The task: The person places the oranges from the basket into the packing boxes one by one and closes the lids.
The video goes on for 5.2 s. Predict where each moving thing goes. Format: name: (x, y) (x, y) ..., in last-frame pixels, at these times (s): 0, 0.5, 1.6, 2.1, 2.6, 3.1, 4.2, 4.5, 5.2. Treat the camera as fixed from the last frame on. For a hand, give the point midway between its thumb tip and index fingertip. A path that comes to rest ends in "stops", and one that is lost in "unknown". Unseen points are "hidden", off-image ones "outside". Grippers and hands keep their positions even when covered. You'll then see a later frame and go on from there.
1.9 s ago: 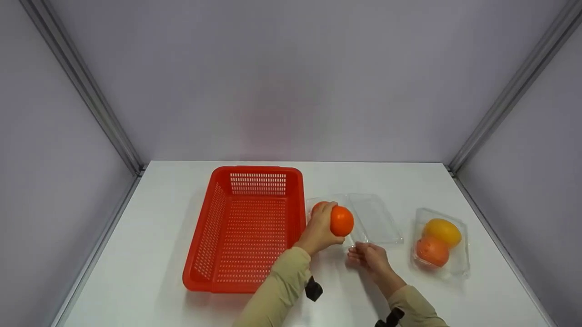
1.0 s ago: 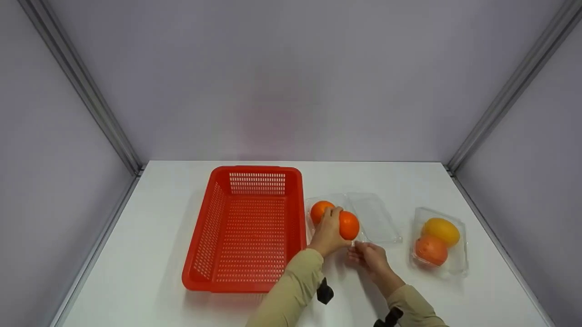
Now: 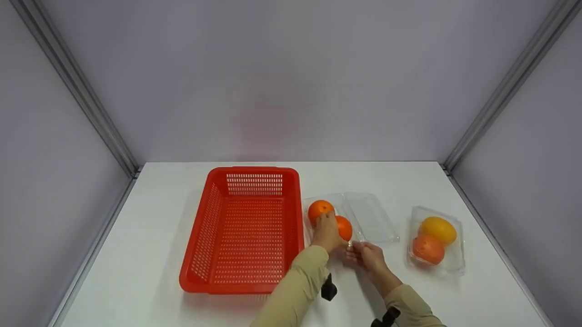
orange: (342, 228) (341, 230) (340, 232) (342, 232) (349, 231) (356, 231) stops
left hand: (341, 226) (340, 228) (338, 230) (337, 230) (342, 231) (344, 226) (330, 233) stops
right hand: (350, 242) (350, 242) (351, 242) (353, 241) (363, 237) (369, 234) (381, 227) stops

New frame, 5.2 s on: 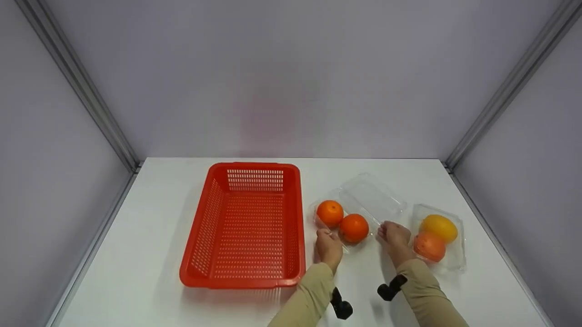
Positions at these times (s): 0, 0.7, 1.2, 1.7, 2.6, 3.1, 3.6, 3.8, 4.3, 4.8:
right hand: (382, 222) (386, 220) (388, 218) (394, 212) (397, 200) (394, 201) (392, 202) (390, 204) (390, 211) (388, 217)

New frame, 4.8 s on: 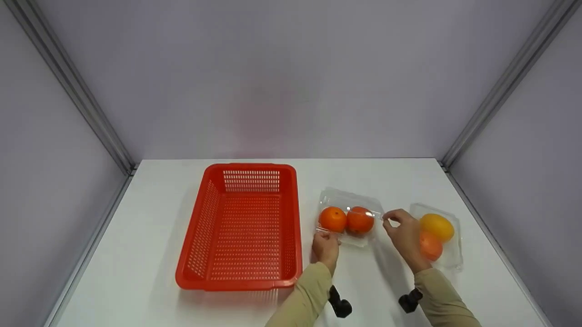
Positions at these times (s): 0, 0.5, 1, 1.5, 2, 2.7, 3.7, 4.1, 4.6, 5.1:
left hand: (334, 233) (331, 232) (324, 229) stops
right hand: (384, 216) (386, 220) (384, 227) (381, 231) (382, 233) (379, 233) (379, 228) stops

